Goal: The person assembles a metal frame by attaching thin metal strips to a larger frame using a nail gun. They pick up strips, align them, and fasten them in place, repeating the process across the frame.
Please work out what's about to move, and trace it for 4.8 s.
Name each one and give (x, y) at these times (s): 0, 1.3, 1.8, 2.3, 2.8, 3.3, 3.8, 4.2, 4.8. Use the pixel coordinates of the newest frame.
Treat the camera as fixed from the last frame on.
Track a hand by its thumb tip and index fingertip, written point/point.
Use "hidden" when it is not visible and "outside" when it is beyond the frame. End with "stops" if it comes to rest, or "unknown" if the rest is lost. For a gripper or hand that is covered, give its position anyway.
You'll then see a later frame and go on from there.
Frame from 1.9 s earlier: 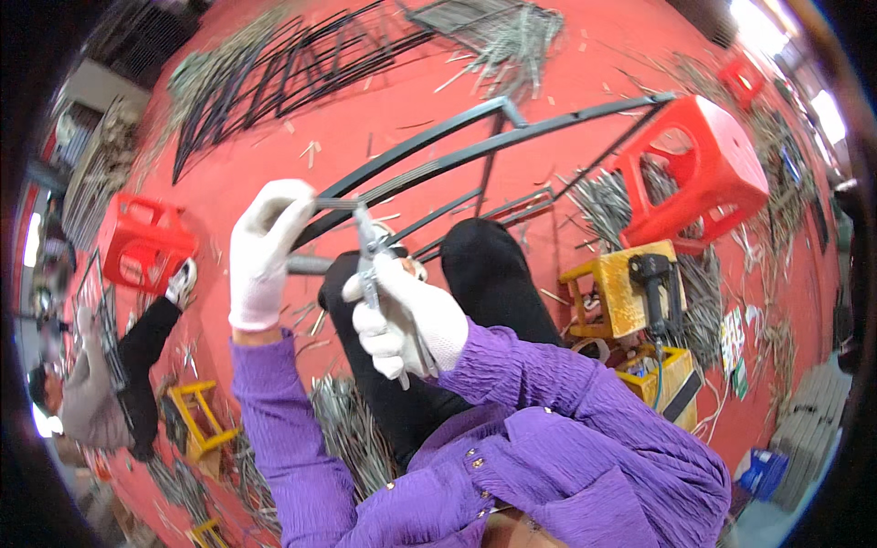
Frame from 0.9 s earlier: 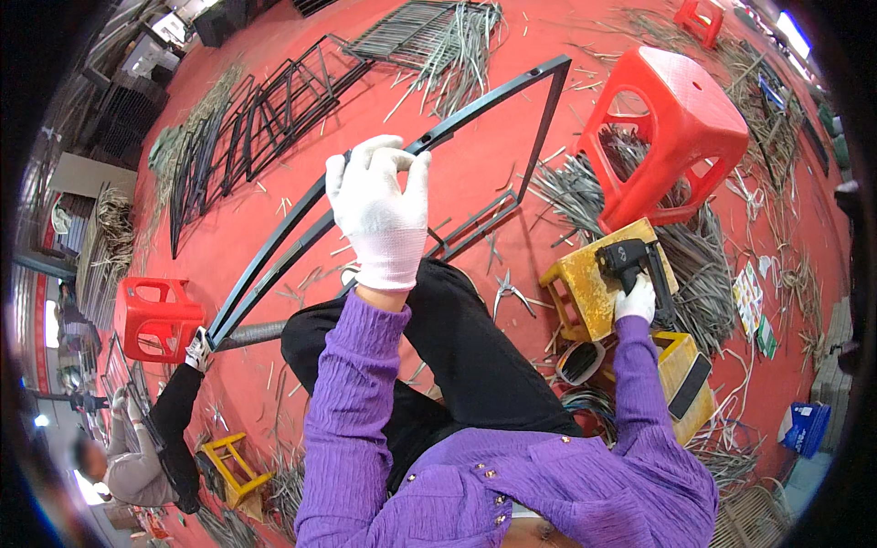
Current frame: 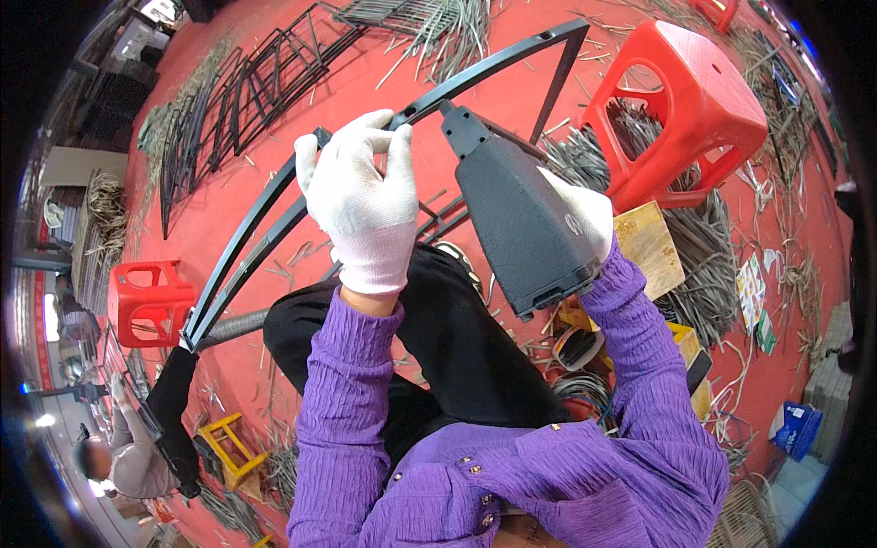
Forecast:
dark metal tube frame: (391, 137) (392, 137) (380, 143) (379, 144) (444, 121) (265, 149) (330, 161) (338, 140) (289, 200)
black pneumatic nail gun: (518, 212) (526, 212) (493, 238) (563, 199) (639, 258) stops
left hand: (400, 129)/(392, 143) (409, 127)/(399, 141) (384, 143)/(371, 136) (372, 149)/(362, 112) (459, 61)/(468, 52) (86, 131)/(102, 143) (271, 259)/(283, 293) (280, 236)/(305, 275) (390, 388)/(387, 376)
right hand: (525, 218)/(523, 163) (520, 213)/(521, 178) (497, 235)/(490, 192) (558, 239)/(553, 201) (623, 279)/(648, 250) (539, 299)/(532, 289) (486, 270)/(487, 267) (476, 254)/(481, 247) (450, 364)/(408, 382)

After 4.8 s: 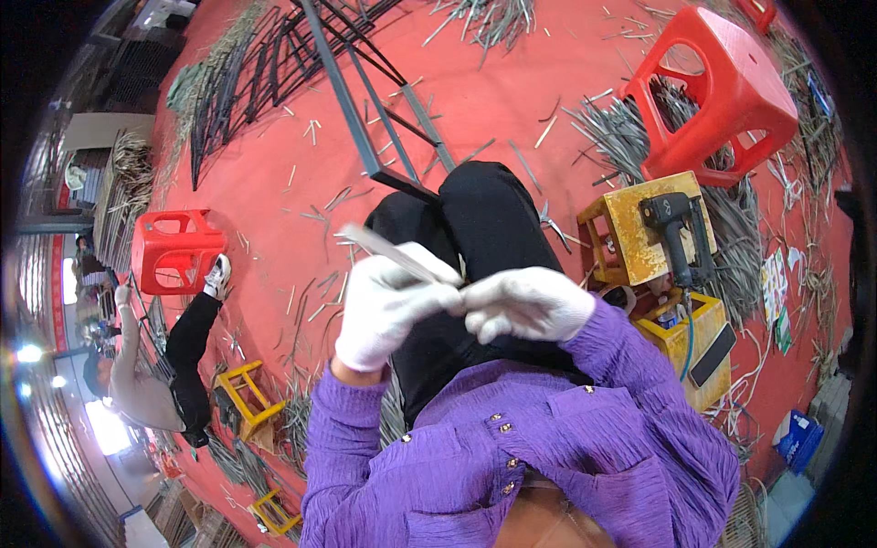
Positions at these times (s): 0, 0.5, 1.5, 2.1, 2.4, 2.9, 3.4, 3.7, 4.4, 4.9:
dark metal tube frame: (370, 103) (364, 105) (361, 103) (379, 76) (389, 68) (505, 132) stops
black pneumatic nail gun: (674, 227) (673, 221) (460, 262) (484, 117) (427, 93) (603, 139) hidden hidden hidden hidden
thin gray strip: (397, 256) (352, 150) (393, 135) (400, 97) (414, 104) (470, 59) hidden hidden hidden hidden
left hand: (451, 296)/(449, 284) (380, 168)/(383, 158) (384, 163)/(390, 150) (379, 116)/(380, 112) (377, 112)/(372, 110) (349, 230)/(352, 229) (396, 285)/(396, 290) (390, 274)/(393, 275) (376, 257)/(376, 260) (384, 195)/(383, 195)
right hand: (511, 279)/(465, 299) (664, 239)/(679, 229) (486, 279)/(468, 223) (504, 189)/(523, 193) (448, 125)/(486, 120) (604, 145)/(608, 164) (633, 247)/(628, 254) (637, 259)/(630, 263) (638, 263)/(631, 267) (631, 270)/(627, 273)

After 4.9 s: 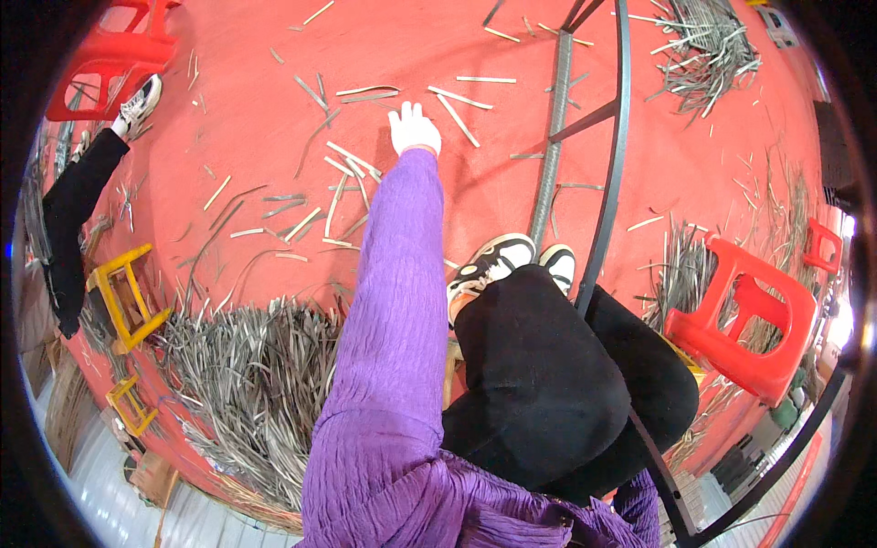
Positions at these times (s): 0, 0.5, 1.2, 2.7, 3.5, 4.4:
dark metal tube frame: (644, 219) (644, 219) (676, 281) (714, 371) (720, 445) (711, 379)
black pneumatic nail gun: hidden hidden (649, 401) (657, 491) (667, 512) (687, 445)
thin gray strip: hidden (412, 191) (596, 455) (520, 405) (578, 474) (575, 470)
left hand: (428, 126)/(422, 121) (406, 181)/(413, 160) outside/(626, 541) (595, 463)/(563, 477) outside unknown
right hand: (617, 411)/(609, 402) (605, 400)/(600, 384) (636, 429)/(641, 415) (634, 478)/(625, 475) (644, 508)/(635, 502) (675, 480)/(667, 481)

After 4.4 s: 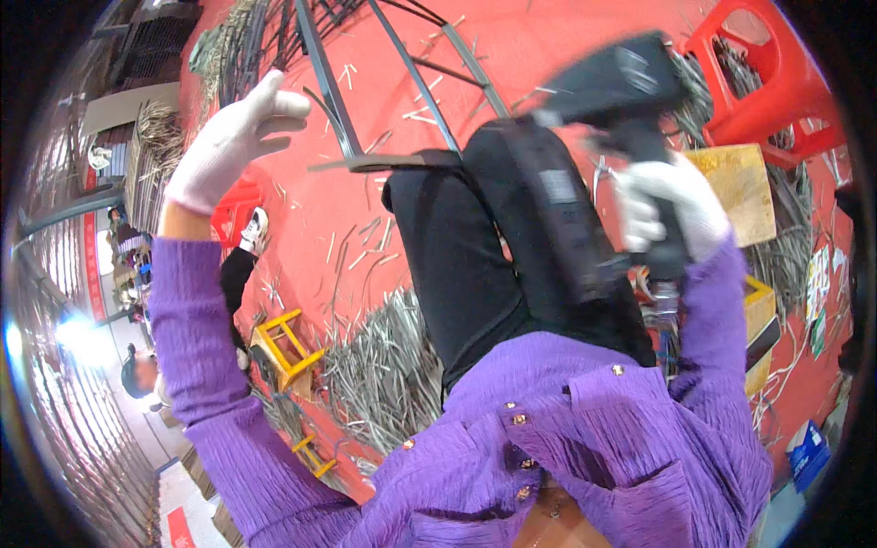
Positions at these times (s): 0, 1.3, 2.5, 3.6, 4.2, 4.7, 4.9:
dark metal tube frame: (397, 82) (337, 85) (370, 83) (357, 106) (365, 107) (407, 73) (388, 80)
black pneumatic nail gun: (617, 137) (755, 192) (755, 192) (538, 129) (652, 112) (750, 188) (747, 188)
thin gray strip: (323, 112) outside hidden hidden hidden hidden hidden
thin gray strip: (367, 163) outside (489, 18) (497, 13) (496, 16) outside outside
left hand: (276, 76)/(306, 101) (345, 32)/(350, 33) (489, 7)/(487, 4) (496, 2)/outside (493, 6)/outside (421, 6)/(406, 13) (400, 21)/(394, 22)
right hand: (640, 175)/(645, 191) (480, 19)/(470, 37) (509, 52)/(511, 74) (545, 172)/(564, 97) (631, 159)/(641, 129) (708, 182)/(724, 167) (607, 187)/(619, 169)

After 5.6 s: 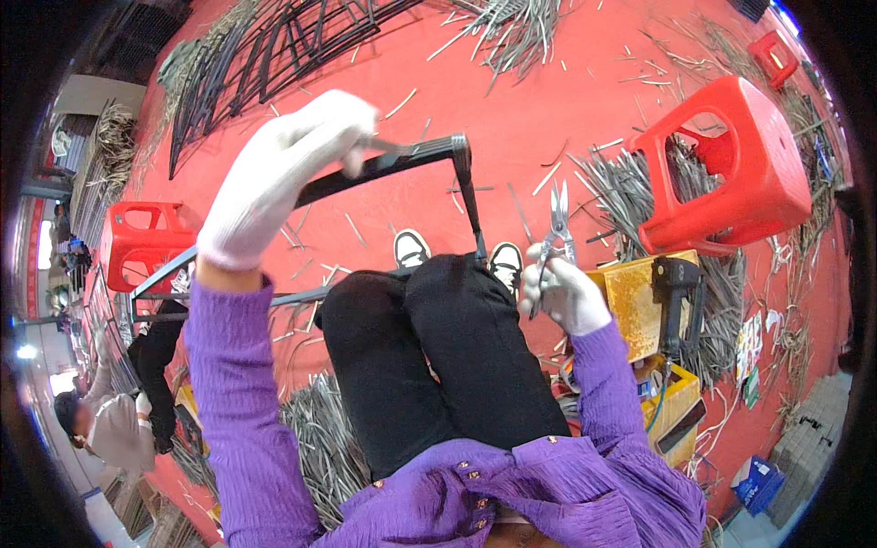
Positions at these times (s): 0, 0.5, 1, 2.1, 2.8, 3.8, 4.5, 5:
dark metal tube frame: (329, 212) (329, 212) (329, 212) (285, 189) (491, 182) (399, 259) (406, 231) (410, 207)
metal scissors: (558, 230) (441, 198) (529, 231) hidden hidden hidden hidden hidden
black pneumatic nail gun: (677, 292) (677, 292) (677, 292) (677, 292) (677, 292) (679, 281) (676, 349) (339, 413)
thin gray strip: (391, 145) (408, 123) (360, 76) (181, 215) (399, 257) (384, 344) (371, 309) (389, 301)
left hand: (350, 130)/(355, 149) (368, 116)/(388, 123) (314, 94)/(348, 103) (188, 239)/(187, 226) (369, 310)/(377, 302) (369, 386)/(388, 385) (362, 357)/(346, 328) (373, 349)/(382, 356)
right hand: (556, 263)/(529, 264) (480, 229)/(416, 258) (518, 263)/(491, 241) (403, 71)/(415, 63) (656, 95)/(653, 83) (665, 318)/(687, 303) (671, 437)/(658, 406) (408, 519)/(411, 515)

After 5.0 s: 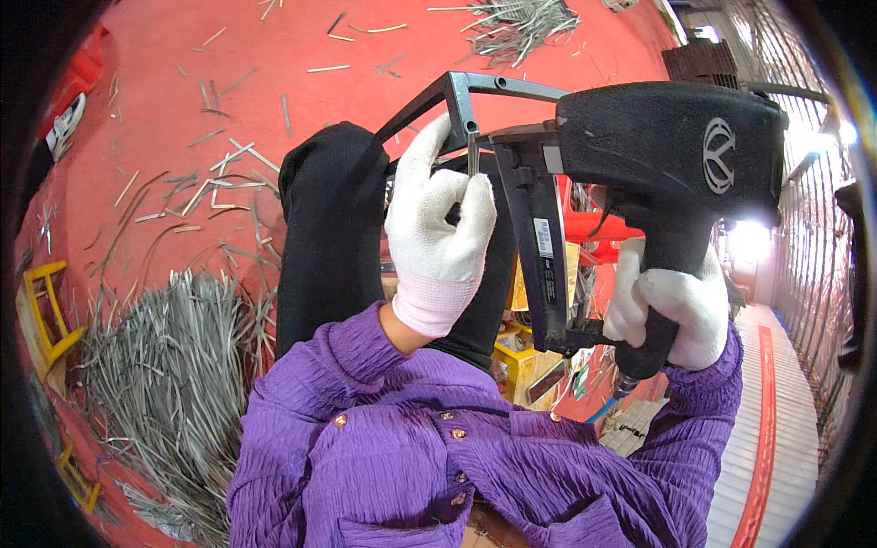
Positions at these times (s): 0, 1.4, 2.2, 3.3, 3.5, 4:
dark metal tube frame: (528, 103) (541, 118) (494, 130) (516, 109) stops
metal scissors: hidden hidden hidden (441, 267) (441, 267) (422, 274)
black pneumatic nail gun: (651, 185) (655, 235) (468, 259) (568, 255) (566, 270) (566, 270)
thin gray strip: (473, 158) (457, 179) (419, 90) (421, 139) stops
left hand: (482, 185)/(477, 198) (453, 136)/(460, 108) (429, 99)/(441, 72) (345, 158)/(339, 150) (368, 179)/(357, 161) (355, 189)/(359, 156)
right hand: (645, 286)/(640, 286) (607, 274)/(609, 271) (441, 258)/(467, 204) (553, 261)/(566, 256) (499, 266)/(508, 258) (415, 287)/(419, 281)

